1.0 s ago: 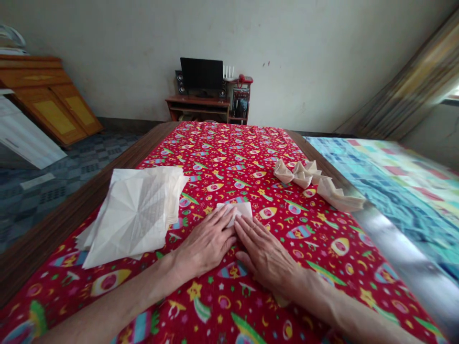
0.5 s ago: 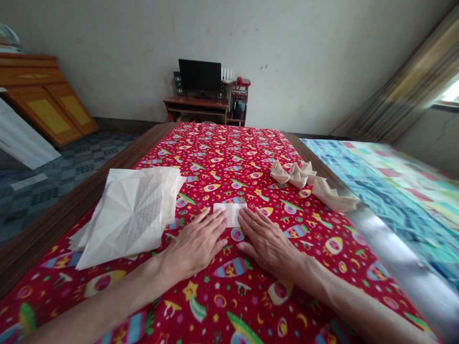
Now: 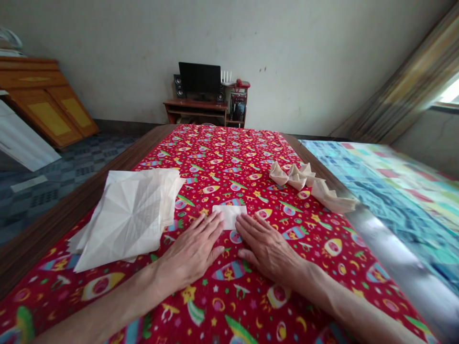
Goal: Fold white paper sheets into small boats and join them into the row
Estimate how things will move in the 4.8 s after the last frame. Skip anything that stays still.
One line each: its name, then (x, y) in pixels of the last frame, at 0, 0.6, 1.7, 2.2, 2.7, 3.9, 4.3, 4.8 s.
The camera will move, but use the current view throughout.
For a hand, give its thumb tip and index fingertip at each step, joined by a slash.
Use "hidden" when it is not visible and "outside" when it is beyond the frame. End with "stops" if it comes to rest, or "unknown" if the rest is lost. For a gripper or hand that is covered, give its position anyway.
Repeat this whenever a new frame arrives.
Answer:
left hand: (221, 246)/(227, 224) (212, 235)/(219, 230) (226, 241)/(228, 241) (224, 229)/(219, 237) (224, 230)/(218, 237) (223, 230)/(233, 217) (219, 241)/(242, 233) (221, 252)/(244, 234)
right hand: (239, 253)/(236, 225) (244, 223)/(252, 224) (248, 240)/(246, 242) (252, 246)/(242, 236) (254, 246)/(243, 234) (252, 246)/(243, 236) (251, 245)/(245, 238) (251, 245)/(247, 241)

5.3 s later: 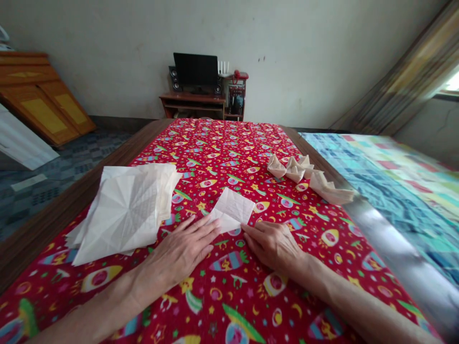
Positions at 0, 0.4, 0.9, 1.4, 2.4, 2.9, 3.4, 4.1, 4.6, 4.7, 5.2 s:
small folded white paper sheet: (232, 210) (230, 211) (244, 221) (242, 223) (237, 217) (236, 215) (236, 214) (240, 214) stops
left hand: (210, 245)/(223, 232) (212, 242)/(224, 234) (221, 215)/(233, 214) (205, 239)/(234, 228) (213, 240)/(233, 227) (213, 242)/(235, 227) (220, 248)/(241, 232) (223, 245)/(242, 234) (216, 245)/(242, 228) (217, 245)/(242, 228) (211, 242)/(240, 231)
right hand: (248, 233)/(245, 230) (247, 204)/(247, 195) (252, 237)/(245, 238) (259, 254)/(248, 239) (243, 223)/(249, 227) (243, 220)/(249, 224) (242, 220)/(248, 224) (246, 250)/(230, 236) (251, 259)/(239, 233) (256, 255)/(243, 233) (255, 248)/(248, 233)

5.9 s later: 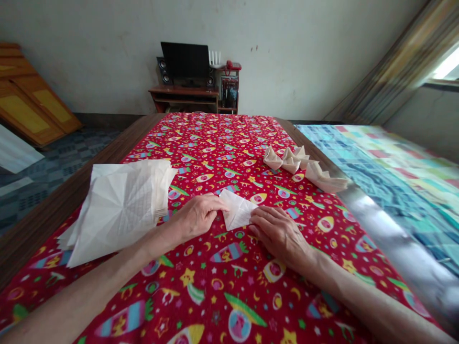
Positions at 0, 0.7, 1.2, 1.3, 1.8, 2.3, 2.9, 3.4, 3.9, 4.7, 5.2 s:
left hand: (215, 210)/(232, 213) (230, 212)/(236, 197) (230, 211)/(240, 192) (229, 212)/(240, 192) (232, 211)/(240, 191) (228, 219)/(237, 217) (222, 225)/(236, 219) (214, 239)/(238, 227) (214, 240)/(236, 230) stops
right hand: (254, 227)/(251, 227) (252, 218)/(254, 205) (256, 219)/(257, 206) (255, 219)/(257, 205) (256, 213)/(262, 217) (247, 217)/(246, 209) (246, 213)/(251, 216) (245, 213)/(251, 217) (245, 214)/(251, 217) (250, 223)/(243, 213) (249, 210)/(253, 215)

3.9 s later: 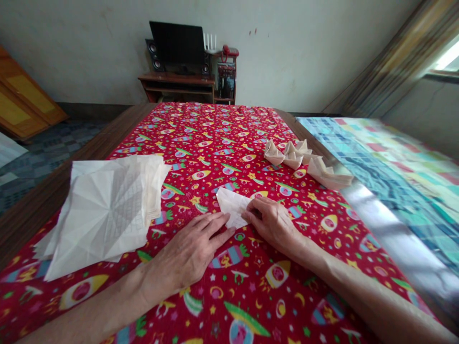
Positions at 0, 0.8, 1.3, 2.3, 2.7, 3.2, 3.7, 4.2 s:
left hand: (212, 243)/(235, 231) (210, 244)/(237, 233) (210, 243)/(235, 233) (218, 240)/(239, 228) (217, 240)/(242, 226) (233, 204)/(241, 192) (229, 204)/(238, 188) (226, 207)/(228, 196)
right hand: (245, 213)/(251, 217) (250, 224)/(243, 213) (249, 209)/(253, 214) (251, 241)/(231, 225) (275, 243)/(256, 227) (253, 216)/(257, 203) (256, 215)/(260, 212) (255, 204)/(256, 204)

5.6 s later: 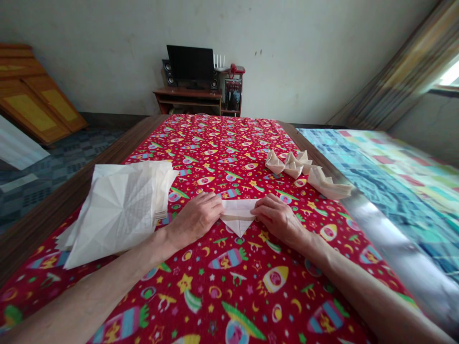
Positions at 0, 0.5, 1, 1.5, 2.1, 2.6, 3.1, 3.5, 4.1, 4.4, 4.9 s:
left hand: (222, 213)/(220, 217) (212, 227)/(227, 220) (237, 243)/(248, 221) (231, 246)/(239, 221) (220, 238)/(228, 222) (224, 214)/(223, 192) (223, 218)/(227, 198) (224, 208)/(233, 188) (217, 218)/(225, 218) (221, 219)/(221, 220) (218, 209)/(213, 217)
right hand: (256, 212)/(251, 216) (255, 225)/(251, 220) (249, 234)/(241, 216) (248, 236)/(238, 219) (262, 222)/(254, 219) (255, 213)/(254, 202) (252, 216)/(255, 189) (255, 210)/(257, 211) (257, 221)/(253, 223) (260, 222)/(256, 225) (259, 212)/(262, 219)

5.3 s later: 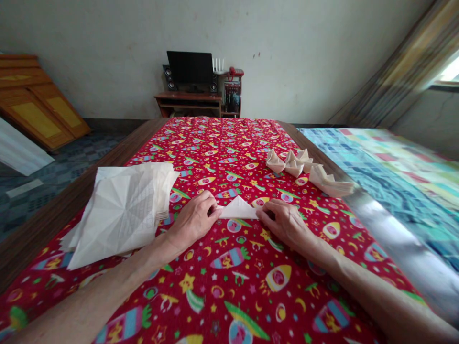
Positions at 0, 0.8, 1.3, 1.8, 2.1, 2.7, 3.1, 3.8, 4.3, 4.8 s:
left hand: (219, 207)/(216, 212) (223, 231)/(244, 217) (251, 241)/(256, 214) (248, 240)/(252, 217) (239, 242)/(241, 217) (223, 235)/(221, 218) (216, 223)/(212, 223) (211, 210)/(212, 218) (211, 209)/(210, 219) (212, 210)/(217, 195)
right hand: (260, 211)/(265, 219) (260, 211)/(265, 218) (260, 211)/(264, 216) (256, 232)/(242, 218) (258, 232)/(245, 221) (261, 229)/(248, 222) (255, 226)/(247, 219) (245, 217)/(243, 214) stops

